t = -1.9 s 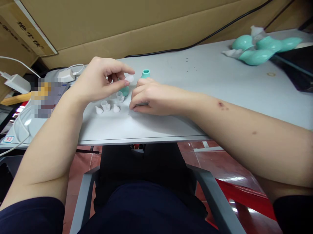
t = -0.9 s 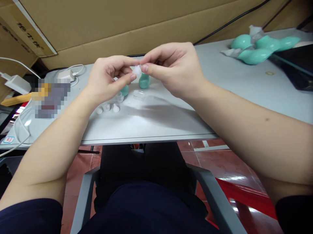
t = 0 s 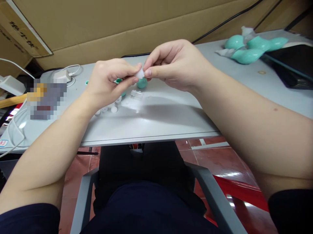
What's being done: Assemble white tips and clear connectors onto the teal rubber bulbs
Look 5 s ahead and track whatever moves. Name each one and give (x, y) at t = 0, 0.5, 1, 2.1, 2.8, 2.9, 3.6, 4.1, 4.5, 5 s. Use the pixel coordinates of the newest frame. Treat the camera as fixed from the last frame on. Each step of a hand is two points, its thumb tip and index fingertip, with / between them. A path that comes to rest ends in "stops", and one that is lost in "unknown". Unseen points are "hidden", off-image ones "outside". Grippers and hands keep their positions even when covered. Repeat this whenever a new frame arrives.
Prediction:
white cone tip: (140, 73) (142, 79) (141, 79) (142, 83) (140, 96) (140, 105) stops
clear plastic connector: (136, 94) (136, 94) (136, 94) (136, 94) (136, 94) (136, 94) (136, 94) (136, 94) (136, 95) (133, 67)
left hand: (138, 76)/(139, 78) (141, 84)/(136, 87) (144, 82)/(137, 87) (145, 85)/(140, 92) (135, 96)/(140, 99) (136, 103)/(137, 107) (130, 83)/(135, 82) (125, 80)/(130, 78) (125, 81)/(130, 79) (135, 75)/(128, 63)
right hand: (140, 79)/(146, 69) (139, 87)/(145, 74) (139, 89)/(145, 73) (137, 89)/(145, 77) (142, 82)/(152, 79) (146, 90)/(149, 89) (144, 94)/(146, 94) (149, 97)/(148, 99) (141, 95)/(142, 97) (130, 81)/(141, 76)

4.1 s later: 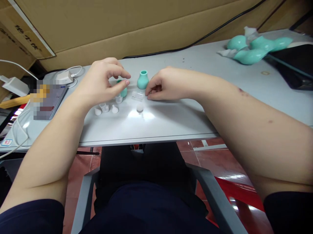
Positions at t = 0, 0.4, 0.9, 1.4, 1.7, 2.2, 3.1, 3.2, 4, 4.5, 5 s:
clear plastic connector: (138, 96) (136, 96) (134, 69) (109, 52) (116, 57) (118, 63) (128, 64) (130, 65) (148, 60) (147, 60) (140, 69)
left hand: (126, 82)/(131, 79) (126, 82)/(131, 81) (136, 76)/(129, 65) (116, 51)/(116, 31) (123, 60)/(120, 33) (130, 66)/(131, 45) (134, 72)/(135, 56) (137, 74)/(135, 54) (133, 77)/(134, 64) (142, 80)/(136, 69) (141, 80)/(135, 72)
right hand: (150, 98)/(149, 100) (142, 96)/(143, 98) (131, 83)/(142, 77) (132, 89)/(128, 92) (129, 94)/(133, 102) (127, 98)/(133, 106) (131, 74)/(134, 69) (128, 74)/(129, 62) (145, 69)/(140, 57) (143, 70)/(140, 64) (130, 78)/(131, 73)

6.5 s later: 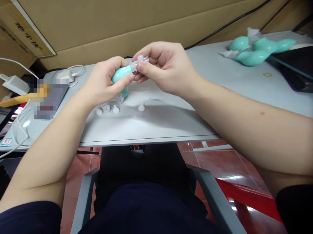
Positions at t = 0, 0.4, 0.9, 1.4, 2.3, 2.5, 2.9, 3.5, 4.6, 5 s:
white cone tip: (141, 107) (141, 107) (141, 107) (141, 107) (146, 87) (148, 68) (146, 67) (145, 70) (156, 54) (152, 53)
clear plastic connector: (139, 63) (137, 70) (140, 71) (142, 73) (134, 69) (135, 70) (135, 70) (137, 73) (153, 64) (150, 64)
teal rubber bulb: (121, 74) (121, 76) (123, 77) (127, 79) (117, 74) (118, 74) (120, 76) (123, 78) (150, 77) (149, 76)
left hand: (138, 77)/(129, 75) (136, 81)/(126, 80) (133, 81)/(130, 77) (135, 82)/(132, 79) (131, 75)/(129, 71) (132, 74)/(129, 71) (132, 76)/(129, 72) (132, 78)/(132, 75) (127, 78)/(125, 61) (121, 96)/(116, 89)
right hand: (123, 71)/(137, 67) (127, 80)/(133, 72) (123, 87)/(142, 71) (124, 88)/(142, 73) (139, 95)/(142, 91) (137, 77)/(145, 67) (133, 77)/(146, 68) (134, 80)/(146, 70) (138, 65)/(155, 61) (141, 70)/(153, 62)

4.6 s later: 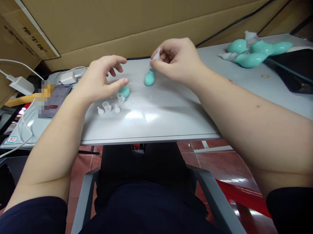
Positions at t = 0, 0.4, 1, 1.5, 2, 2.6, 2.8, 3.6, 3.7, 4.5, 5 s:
white cone tip: (117, 109) (117, 109) (117, 109) (117, 109) (117, 109) (117, 109) (117, 109) (121, 112) (122, 103) (136, 84) (136, 86)
left hand: (128, 79)/(126, 63) (123, 96)/(118, 90) (121, 98)/(119, 99) (120, 104)/(116, 102) (115, 107)/(116, 111) (118, 105)/(118, 107) unknown
right hand: (139, 66)/(155, 63) (142, 72)/(153, 64) (149, 96)/(158, 92) (136, 101)/(132, 103) (136, 100)/(135, 105) (137, 94)/(134, 100) (138, 89)/(132, 96) (124, 105)/(124, 110) (126, 99)/(126, 103) (136, 82)/(142, 84) (136, 85)/(141, 85)

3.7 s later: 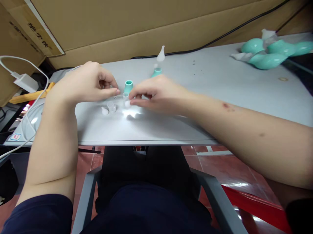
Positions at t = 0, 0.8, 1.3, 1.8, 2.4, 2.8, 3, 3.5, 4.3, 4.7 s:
white cone tip: (128, 103) (143, 84) (143, 86) (149, 89) (150, 94) (150, 86) (151, 81) (137, 109) stops
clear plastic connector: (112, 107) (107, 105) (109, 102) stops
left hand: (118, 94)/(115, 95) (104, 107)/(104, 107) (113, 100)/(109, 99) (115, 91)/(112, 89) (118, 88)/(112, 84) (105, 88)/(103, 87) (99, 105)/(95, 95) (101, 118)/(93, 97) (103, 119)/(97, 100) (116, 103)/(107, 83)
right hand: (132, 99)/(131, 104) (142, 81)/(148, 83) (142, 84)/(148, 85) (135, 87)/(151, 84) (135, 91)/(146, 89) (139, 91)/(145, 83) (142, 88)/(148, 78) (137, 111)/(134, 111) (149, 99)/(147, 99) (157, 100)/(150, 100)

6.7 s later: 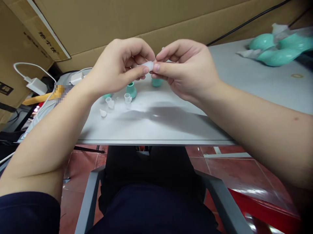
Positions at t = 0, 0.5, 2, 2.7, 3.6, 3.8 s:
white cone tip: (148, 66) (143, 73) (138, 77) (137, 75) (138, 83) (139, 83)
left hand: (150, 74)/(152, 70) (147, 75)/(143, 71) (142, 82)/(135, 75) (140, 85)/(135, 74) (142, 93)/(133, 81) (146, 92)/(135, 82)
right hand: (144, 67)/(161, 59) (137, 76)/(151, 69) (131, 78)/(147, 76) (131, 75)/(142, 76) (131, 85)/(143, 78) (130, 85)/(145, 78)

